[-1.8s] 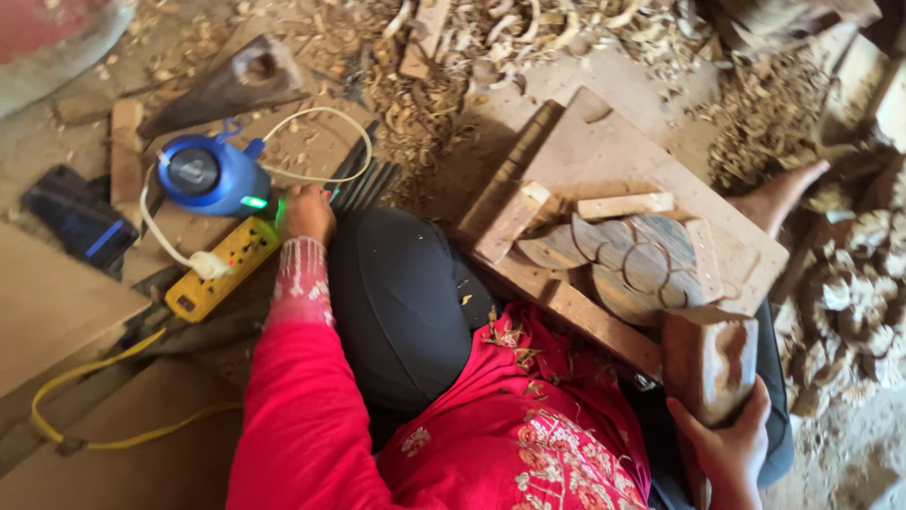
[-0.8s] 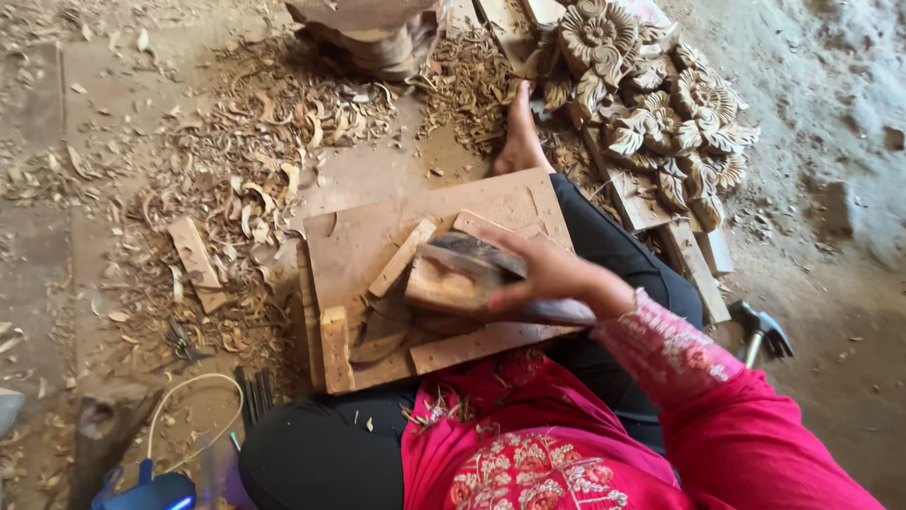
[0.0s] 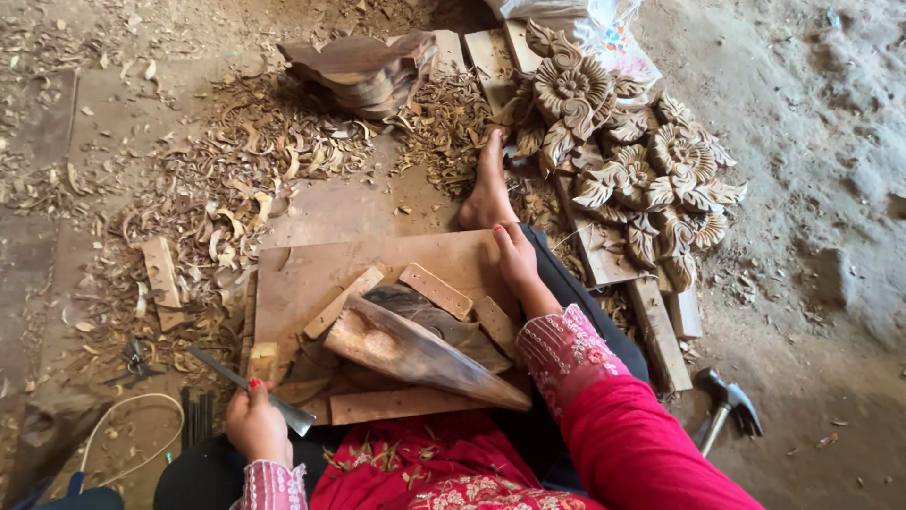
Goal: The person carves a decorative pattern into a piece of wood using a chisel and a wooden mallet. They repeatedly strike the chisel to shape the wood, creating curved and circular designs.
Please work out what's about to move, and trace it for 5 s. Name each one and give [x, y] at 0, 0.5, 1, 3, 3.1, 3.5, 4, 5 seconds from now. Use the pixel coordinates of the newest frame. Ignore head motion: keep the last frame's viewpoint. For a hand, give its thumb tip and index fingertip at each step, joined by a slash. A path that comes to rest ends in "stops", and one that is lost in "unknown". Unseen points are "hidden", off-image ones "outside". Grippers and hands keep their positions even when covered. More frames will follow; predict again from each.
wooden mallet: [413, 353] [406, 339] [479, 353] hidden [354, 174] [437, 297] [478, 346] [475, 332]
dark metal chisel: [252, 390] [248, 408] [288, 340] [350, 273] [353, 278] [349, 278] [328, 305] [378, 261]
left hand: [258, 380]/[272, 385] [253, 402]/[258, 390] [307, 337]/[304, 335] [368, 290]/[360, 286] [369, 292]/[361, 287] [346, 271]/[361, 276] [344, 308]/[340, 306] [387, 269]/[375, 262]
right hand: [497, 225]/[497, 220] [434, 370]/[436, 302] [494, 397]/[515, 332] unknown

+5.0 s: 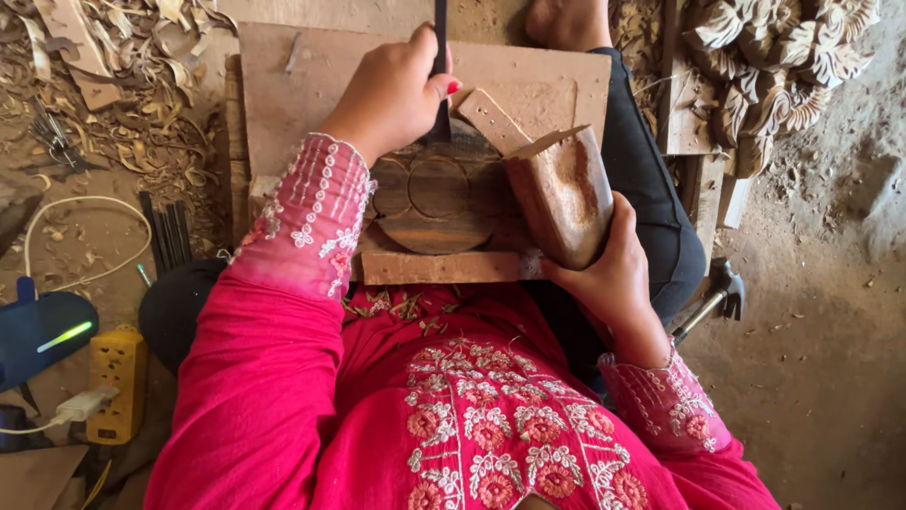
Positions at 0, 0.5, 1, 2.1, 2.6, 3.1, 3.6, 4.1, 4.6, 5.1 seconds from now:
wooden mallet: [563, 203] [665, 34] hidden [582, 172] [519, 155] [516, 140] [544, 151] [581, 170] [580, 167] [672, 89]
dark metal chisel: [440, 60] [462, 50] [471, 36] [468, 33] [466, 19] [360, 100] [428, 54] [348, 109] [482, 35] [532, 50]
left hand: [453, 77]/[437, 60] [469, 74]/[451, 46] [478, 73]/[454, 45] [464, 15]/[482, 50] outside/[483, 13] [296, 52]/[324, 66] [413, 21]/[442, 45] [290, 78]/[311, 78] [487, 66]/[480, 66] [517, 89]/[510, 76]
right hand: [547, 260]/[614, 191] [617, 103]/outside unknown

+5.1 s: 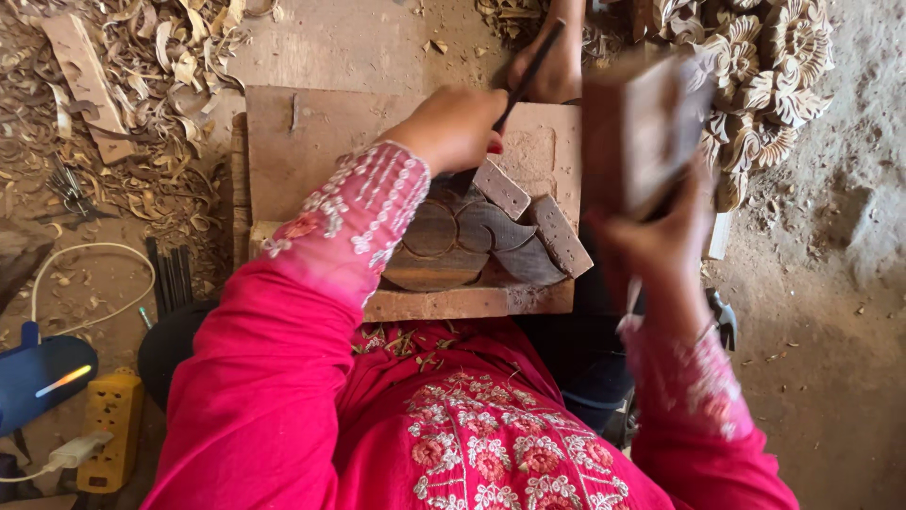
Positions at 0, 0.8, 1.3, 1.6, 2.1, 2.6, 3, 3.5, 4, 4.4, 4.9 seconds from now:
wooden mallet: [640, 142] [757, 38] [641, 49] [624, 80] [604, 209] [573, 220] [573, 215] [844, 220] [515, 270] [469, 255] [539, 260]
dark metal chisel: [510, 106] [512, 119] [513, 121] [509, 133] [448, 192] [377, 127] [367, 145] [424, 188] [428, 180] [430, 173] [434, 164]
left hand: [497, 141]/[490, 130] [497, 144]/[498, 134] [491, 154]/[500, 141] [494, 154]/[498, 144] [461, 162]/[461, 187] [396, 142]/[396, 140] [397, 176]/[388, 169] [433, 192]/[426, 185] [422, 192]/[420, 178] [376, 203]/[371, 193] [428, 173]/[420, 165]
right hand: [598, 210]/[683, 148] [682, 66]/outside [631, 96]/[708, 2] [624, 134]/[706, 38] [582, 267]/[650, 194] [557, 287]/[621, 205] [561, 277]/[624, 202] [568, 330]/[616, 188] [525, 352]/[537, 205] [503, 349]/[510, 195] [524, 312]/[582, 232]

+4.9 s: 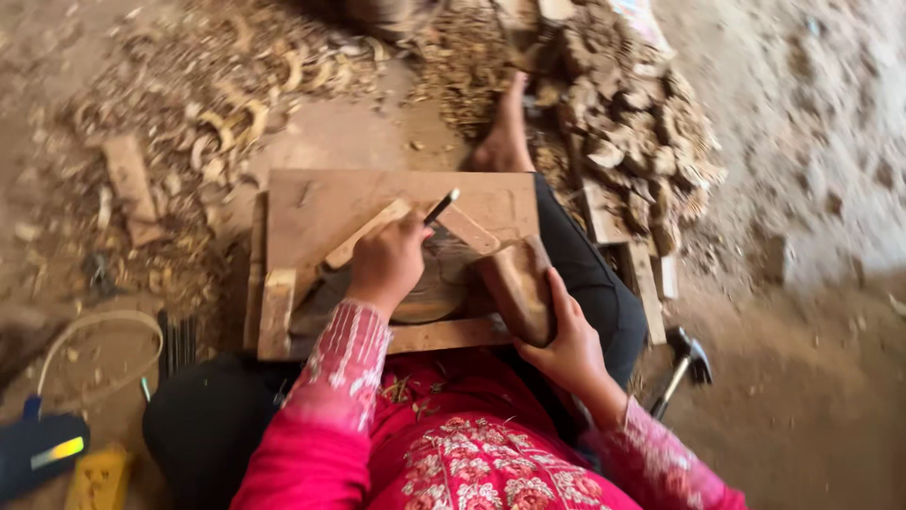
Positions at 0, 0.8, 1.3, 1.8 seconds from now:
wooden mallet: [521, 290] [518, 292] [581, 250] [600, 139]
right hand: [516, 339]/[552, 262] [510, 343]/[553, 269] [537, 328]/[592, 222] [535, 275]/[606, 113]

